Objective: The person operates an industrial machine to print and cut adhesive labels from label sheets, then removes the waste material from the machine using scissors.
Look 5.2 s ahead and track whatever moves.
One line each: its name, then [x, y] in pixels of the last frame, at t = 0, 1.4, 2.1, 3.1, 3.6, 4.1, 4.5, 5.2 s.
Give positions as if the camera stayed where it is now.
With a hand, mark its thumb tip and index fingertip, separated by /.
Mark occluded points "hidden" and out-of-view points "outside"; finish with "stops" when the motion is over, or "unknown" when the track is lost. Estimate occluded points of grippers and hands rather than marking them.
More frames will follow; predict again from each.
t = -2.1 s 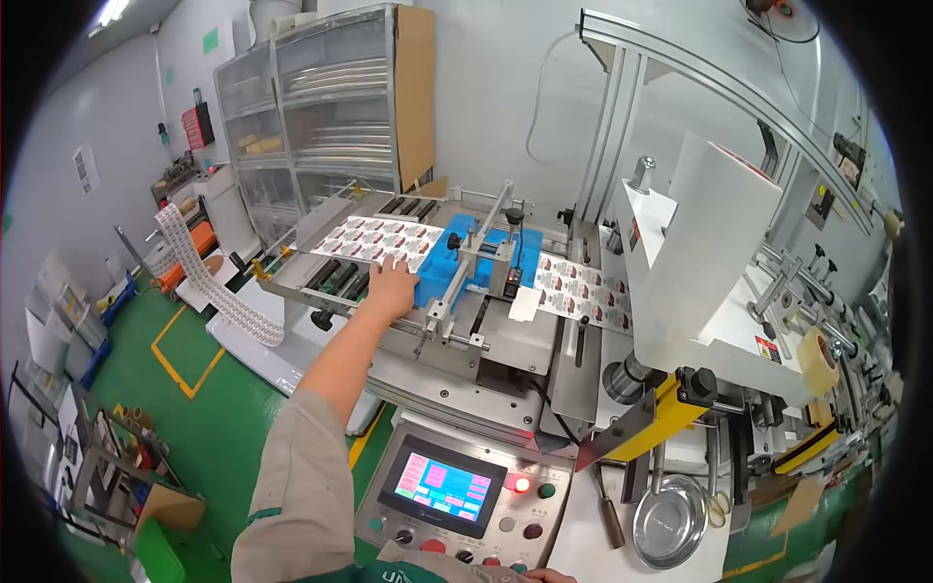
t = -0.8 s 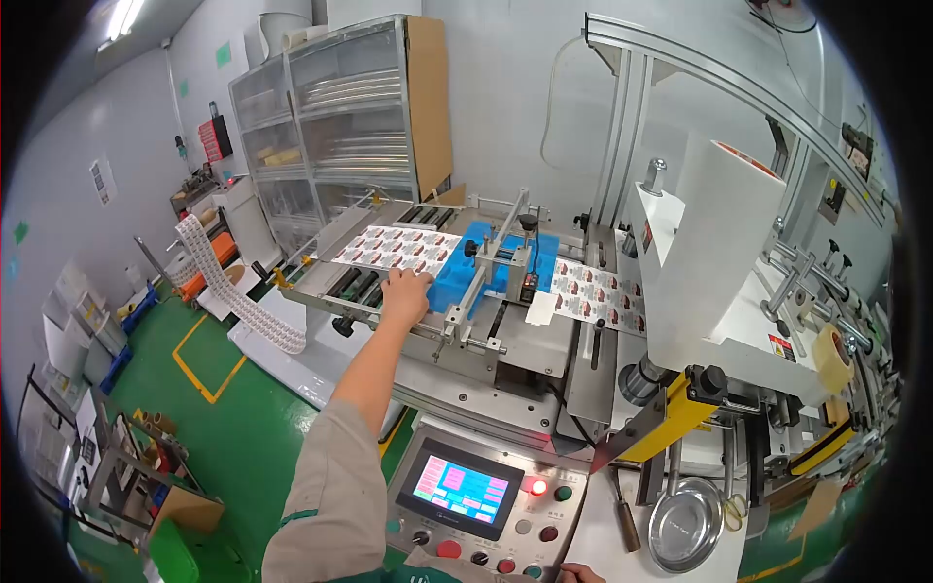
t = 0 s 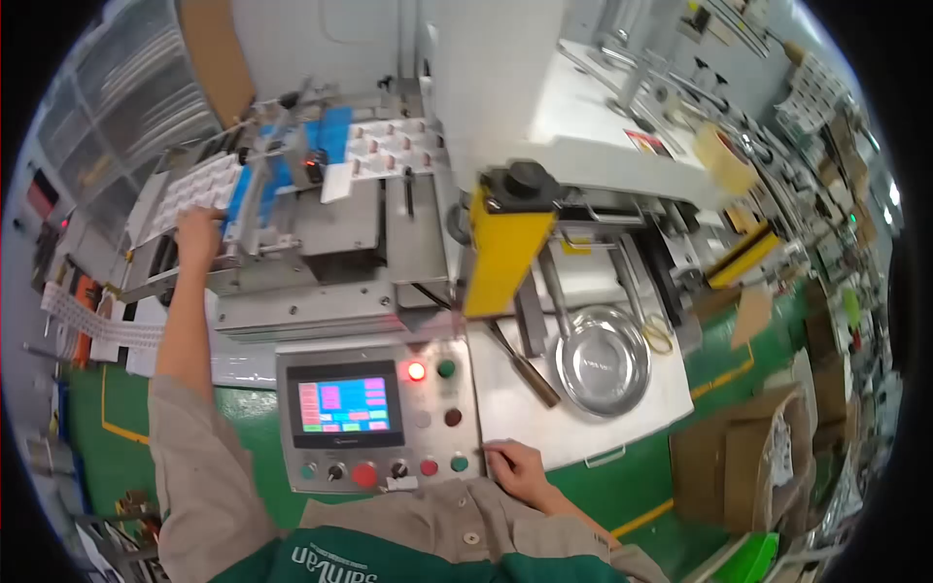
yellow-handled scissors: [652, 324] [683, 371] [734, 285] [681, 393] hidden hidden hidden hidden
piece of clear tape: hidden [733, 194] [725, 202] [601, 391] [320, 257] [229, 210] stops
left hand: [208, 225]/[219, 217] [735, 208]/[736, 148] [720, 200]/[709, 200] [606, 398]/[583, 391] unknown
right hand: [493, 454]/[487, 447] [685, 390]/[679, 377] [741, 295]/[710, 294] [674, 403]/[681, 406] unknown

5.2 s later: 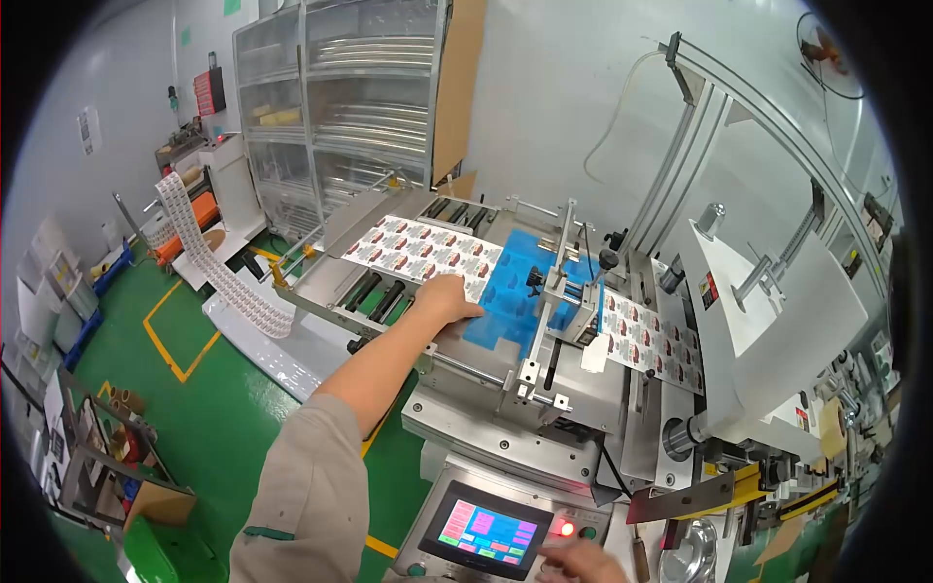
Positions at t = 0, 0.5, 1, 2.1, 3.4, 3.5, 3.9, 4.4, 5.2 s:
piece of clear tape: [478, 316] [479, 315] [471, 311] [469, 309] [463, 307] [463, 307] [463, 306] [461, 303] [455, 304]
left hand: [478, 317]/[455, 297] [478, 317]/[454, 297] [468, 306]/[452, 307] [451, 303]/[449, 286] [449, 309]/[438, 293] [448, 308]/[438, 293] [448, 310]/[442, 309] [449, 307]/[443, 311] [439, 301]/[442, 306]
right hand: [545, 568]/[549, 543] [506, 329]/[489, 323] [511, 331]/[482, 312] [502, 336]/[482, 311] [500, 332]/[477, 312] [502, 333]/[476, 311] [502, 328]/[474, 308] [501, 323]/[468, 305] [499, 325]/[462, 304]

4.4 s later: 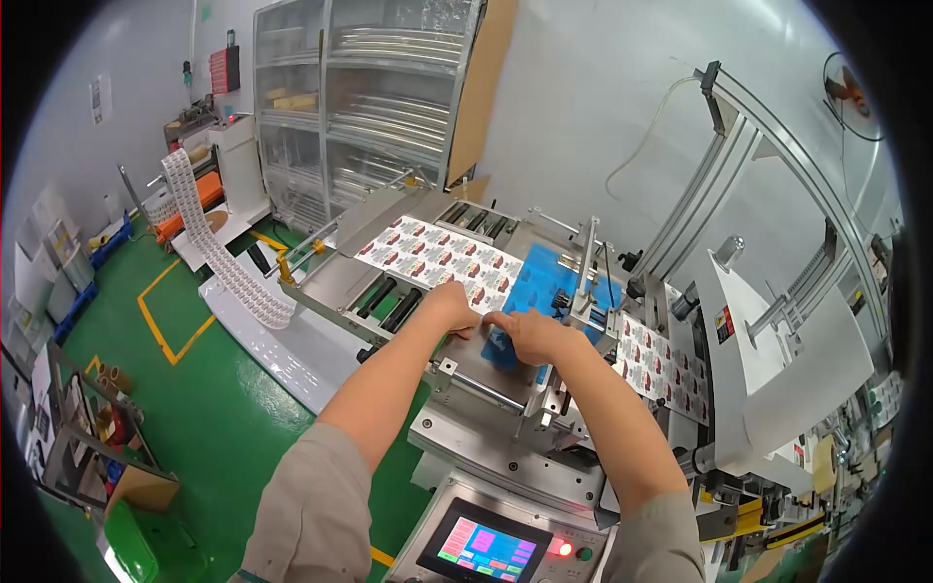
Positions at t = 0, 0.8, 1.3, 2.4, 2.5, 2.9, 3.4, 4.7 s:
piece of clear tape: [481, 319] [476, 319] [465, 318] [465, 339] [459, 342] hidden hidden hidden
left hand: [469, 322]/[462, 326] [458, 315]/[461, 321] [426, 302]/[430, 298] [331, 416]/[342, 413] [334, 430]/[345, 427] [296, 481]/[302, 477] outside outside
right hand: [522, 343]/[488, 321] [520, 345]/[482, 319] [512, 363]/[472, 320] [512, 373]/[467, 335] [512, 375]/[463, 341] [498, 377]/[467, 333] outside [712, 581]/outside

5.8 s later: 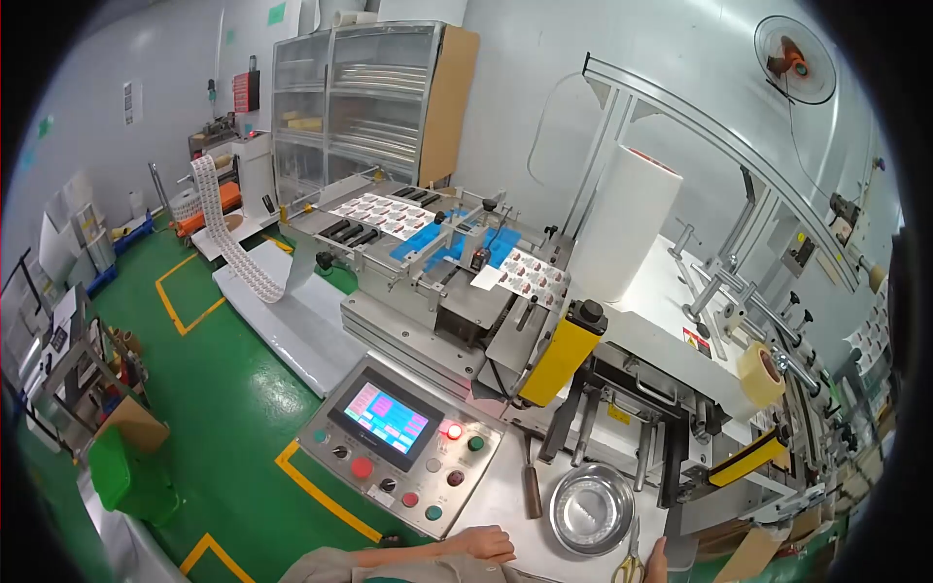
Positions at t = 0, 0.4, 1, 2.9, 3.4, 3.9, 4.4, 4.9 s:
left hand: [512, 557]/[505, 552] [509, 555]/[503, 551] [507, 553]/[513, 548] [502, 559]/[500, 557] [500, 562]/[500, 556] [496, 558]/[499, 556] [490, 532]/[482, 532] [495, 563]/[499, 558]

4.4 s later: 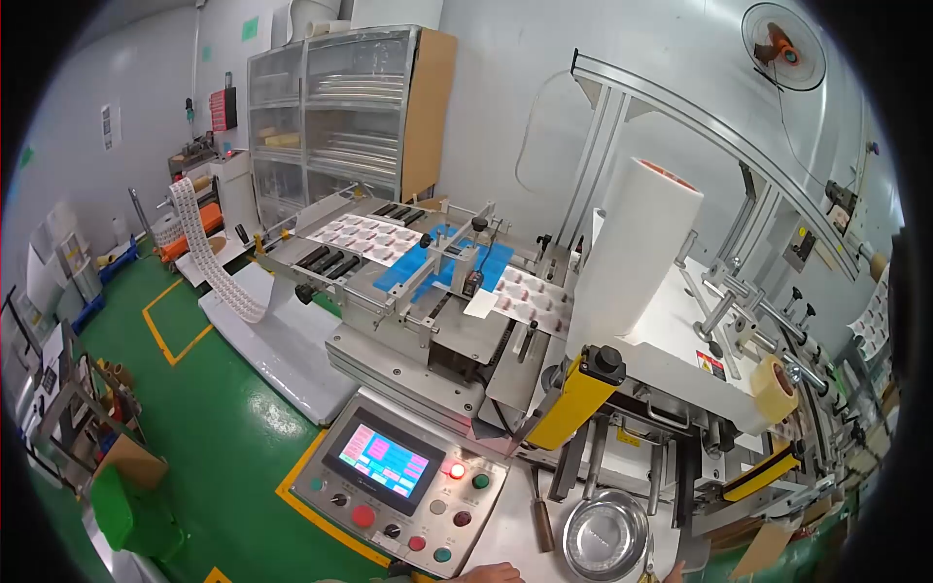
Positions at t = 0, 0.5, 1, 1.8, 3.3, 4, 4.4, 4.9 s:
left hand: [503, 577]/[495, 577] outside [503, 566]/[499, 572] outside outside outside outside outside/[539, 582]
right hand: [675, 545]/[669, 545] [676, 543]/[669, 543] [675, 543]/[667, 544] [679, 537]/[669, 540] [684, 534]/[671, 538] [688, 548]/[674, 551] [689, 551]/[673, 555] [691, 552]/[669, 569]

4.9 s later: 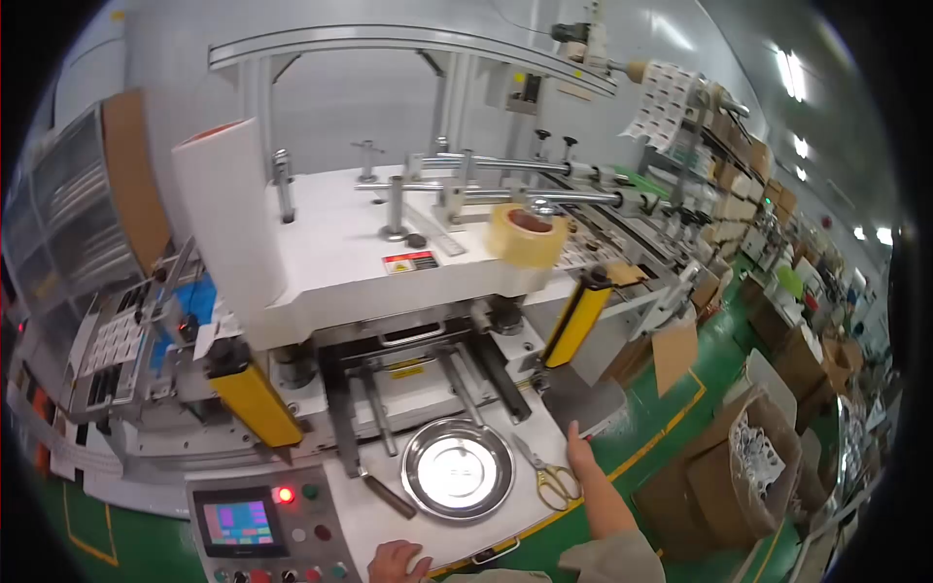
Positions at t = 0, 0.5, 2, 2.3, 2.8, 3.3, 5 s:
left hand: [424, 560]/[417, 552] [408, 526]/[395, 522] [417, 511]/[405, 514] [408, 526]/[406, 519] [409, 531]/[403, 527] outside [120, 375]/[122, 366]
right hand: [573, 422]/[572, 444] [555, 461]/[560, 440] [568, 443]/[568, 432] [570, 448]/[569, 438] [584, 442]/[584, 433] outside [384, 523]/[397, 532]

